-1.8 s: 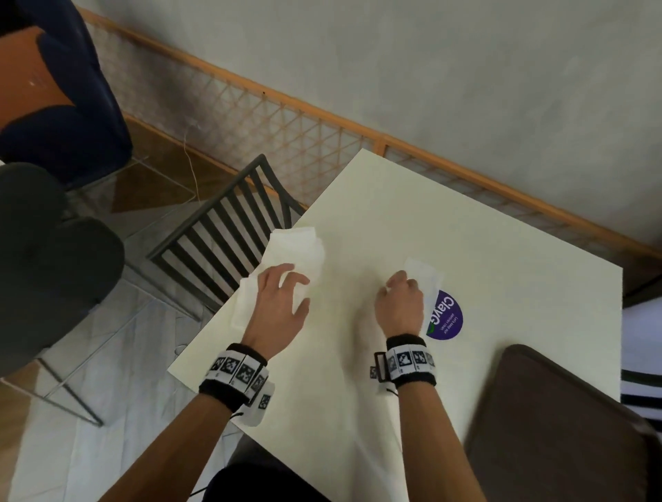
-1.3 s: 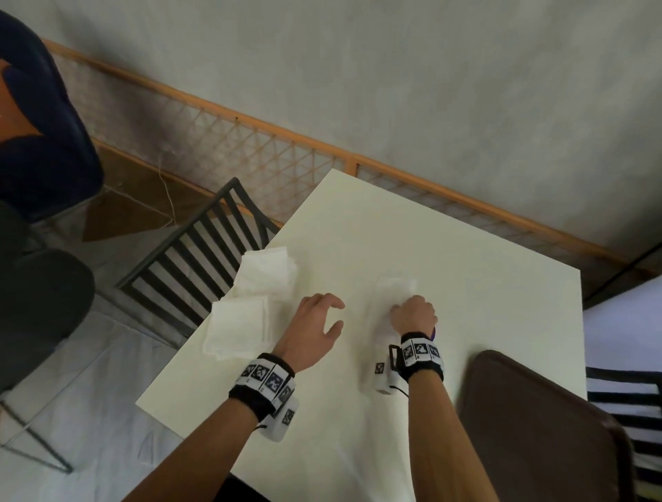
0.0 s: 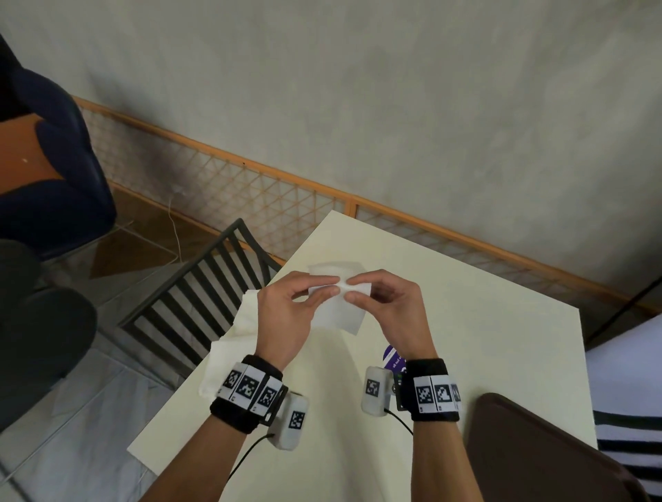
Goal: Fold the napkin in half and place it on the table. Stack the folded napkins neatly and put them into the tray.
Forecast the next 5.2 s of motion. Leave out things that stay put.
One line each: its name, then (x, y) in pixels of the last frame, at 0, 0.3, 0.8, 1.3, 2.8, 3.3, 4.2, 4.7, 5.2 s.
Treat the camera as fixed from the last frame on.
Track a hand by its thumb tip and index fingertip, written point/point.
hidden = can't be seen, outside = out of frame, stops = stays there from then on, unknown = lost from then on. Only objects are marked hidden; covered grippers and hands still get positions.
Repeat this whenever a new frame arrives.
single white napkin: (338, 299) (332, 305) (323, 311) (286, 321) hidden hidden hidden hidden hidden
stack of folded white napkins: (222, 363) (222, 363) (222, 363) (222, 363) (233, 352) (233, 351) (205, 361) (199, 360) (210, 362)
left hand: (336, 291)/(334, 279) (328, 297)/(326, 279) (322, 305)/(317, 291) (290, 292)/(291, 297) (227, 356)/(224, 357) (228, 377)/(232, 361) (209, 394)/(200, 342) (205, 375)/(190, 340) (228, 384)/(192, 342)
right hand: (350, 294)/(355, 283) (339, 301)/(346, 288) (336, 306)/(340, 293) (323, 287)/(327, 306) (233, 365)/(267, 363) (230, 374)/(245, 355) (213, 394)/(215, 338) (219, 381)/(218, 343) (224, 382)/(228, 338)

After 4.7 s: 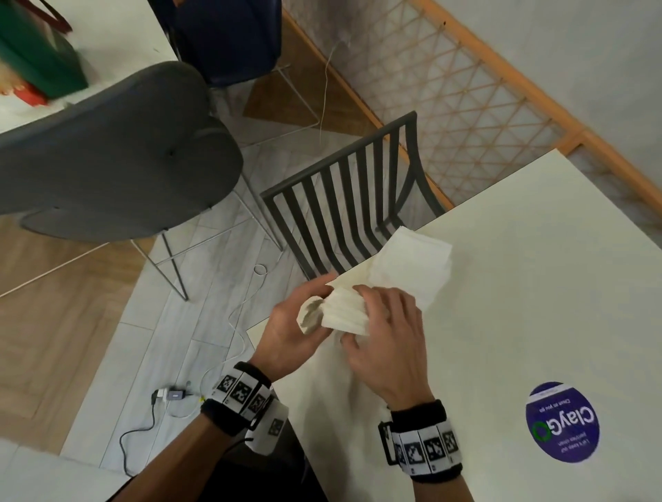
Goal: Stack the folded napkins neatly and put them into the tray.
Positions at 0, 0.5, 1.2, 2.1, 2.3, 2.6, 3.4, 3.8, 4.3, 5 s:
stack of folded white napkins: (338, 312) (347, 314) (356, 301) outside outside outside outside stops
stack of folded white napkins: (413, 266) (413, 266) (413, 266) (413, 266) (413, 266) (413, 266) (413, 251) (382, 251) (380, 263) outside
left hand: (335, 319)/(332, 275) (353, 339)/(331, 273) (349, 323)/(338, 268) outside outside outside (404, 263)/(386, 258) (378, 267)/(376, 240) (360, 281)/(362, 242) outside
right hand: (346, 332)/(358, 289) (349, 332)/(371, 291) (363, 317)/(388, 281) outside outside outside (417, 263)/(435, 274) (379, 266)/(401, 251) (375, 278)/(424, 246) outside

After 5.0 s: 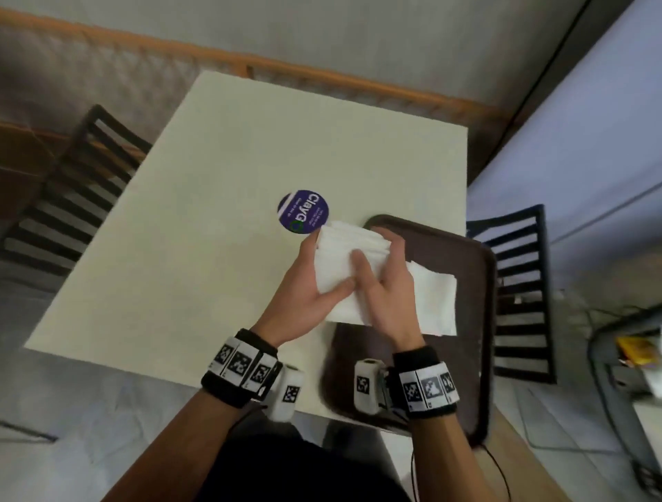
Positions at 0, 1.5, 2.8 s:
stack of folded white napkins: (349, 266) (435, 299) (428, 297)
left hand: (348, 277)/(325, 228) (414, 338)/(443, 260) (431, 357)/(428, 258)
right hand: (356, 251)/(371, 228) (452, 273)/(451, 300) (457, 266)/(455, 262)

